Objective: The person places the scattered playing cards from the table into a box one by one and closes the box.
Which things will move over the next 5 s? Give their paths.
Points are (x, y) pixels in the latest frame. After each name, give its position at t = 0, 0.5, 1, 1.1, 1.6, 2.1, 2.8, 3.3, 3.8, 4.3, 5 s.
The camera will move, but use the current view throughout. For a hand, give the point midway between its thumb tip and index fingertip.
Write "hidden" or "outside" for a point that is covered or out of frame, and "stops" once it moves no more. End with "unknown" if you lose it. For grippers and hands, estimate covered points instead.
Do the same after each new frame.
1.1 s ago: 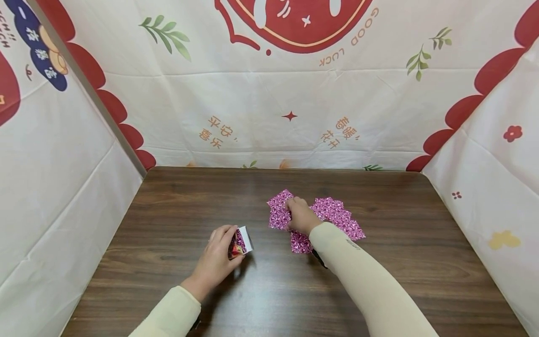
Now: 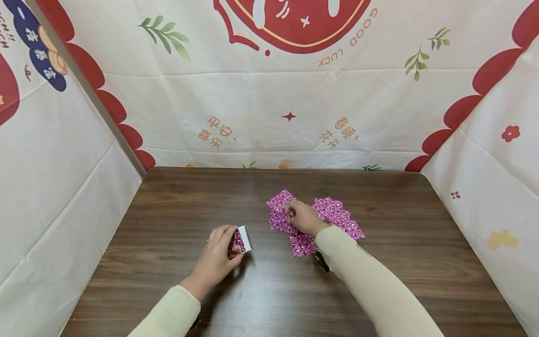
pink patterned playing card: (283, 222) (283, 218) (283, 216) (283, 216) (283, 218) (280, 220) (275, 225) (268, 229) (259, 234) (255, 237) (254, 237)
right hand: (296, 218) (297, 217) (298, 216) (298, 217) (296, 217) (293, 217) (287, 219) (280, 224) (271, 228) (268, 231) (266, 231)

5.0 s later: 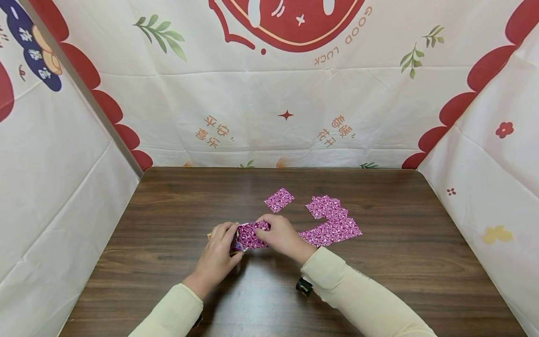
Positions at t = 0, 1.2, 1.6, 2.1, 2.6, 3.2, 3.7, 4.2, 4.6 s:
right hand: (264, 230) (262, 226) (264, 226) (272, 215) (285, 200) (293, 196) (292, 197) (291, 199) (291, 201)

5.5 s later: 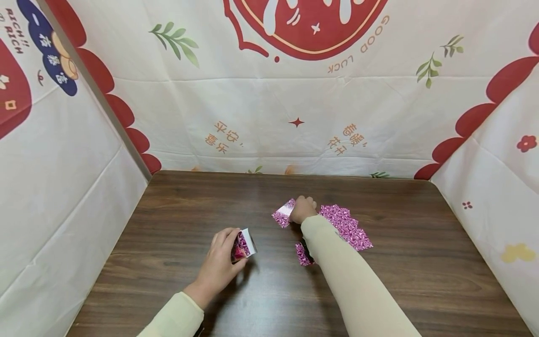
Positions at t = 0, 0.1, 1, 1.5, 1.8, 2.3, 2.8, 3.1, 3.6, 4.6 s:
pink patterned playing card: (286, 213) (285, 213) (288, 212) (290, 215) (289, 215) (285, 220) (282, 225) (281, 228) (274, 235) (263, 242)
right hand: (303, 212) (304, 211) (306, 210) (306, 213) (305, 214) (303, 220) (301, 226) (301, 230) (293, 235) (279, 244)

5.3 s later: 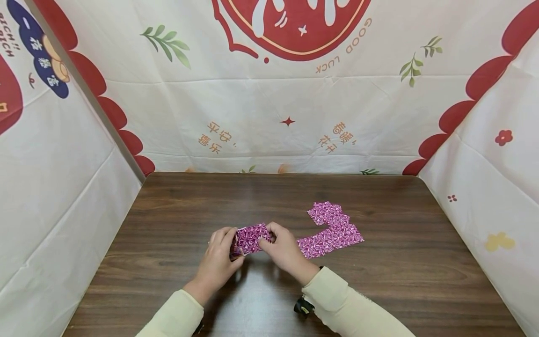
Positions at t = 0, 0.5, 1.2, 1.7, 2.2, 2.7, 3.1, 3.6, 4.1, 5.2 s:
right hand: (270, 241) (265, 241) (262, 242) (261, 241) (261, 242) (263, 247) (270, 254) (281, 262) (289, 262) (320, 227)

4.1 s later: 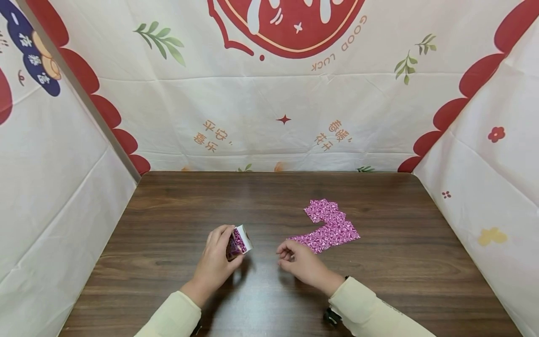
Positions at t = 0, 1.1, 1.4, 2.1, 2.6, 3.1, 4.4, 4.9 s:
right hand: (286, 260) (317, 224) (326, 213) (330, 207) (329, 209) (327, 210) (331, 209) (337, 207)

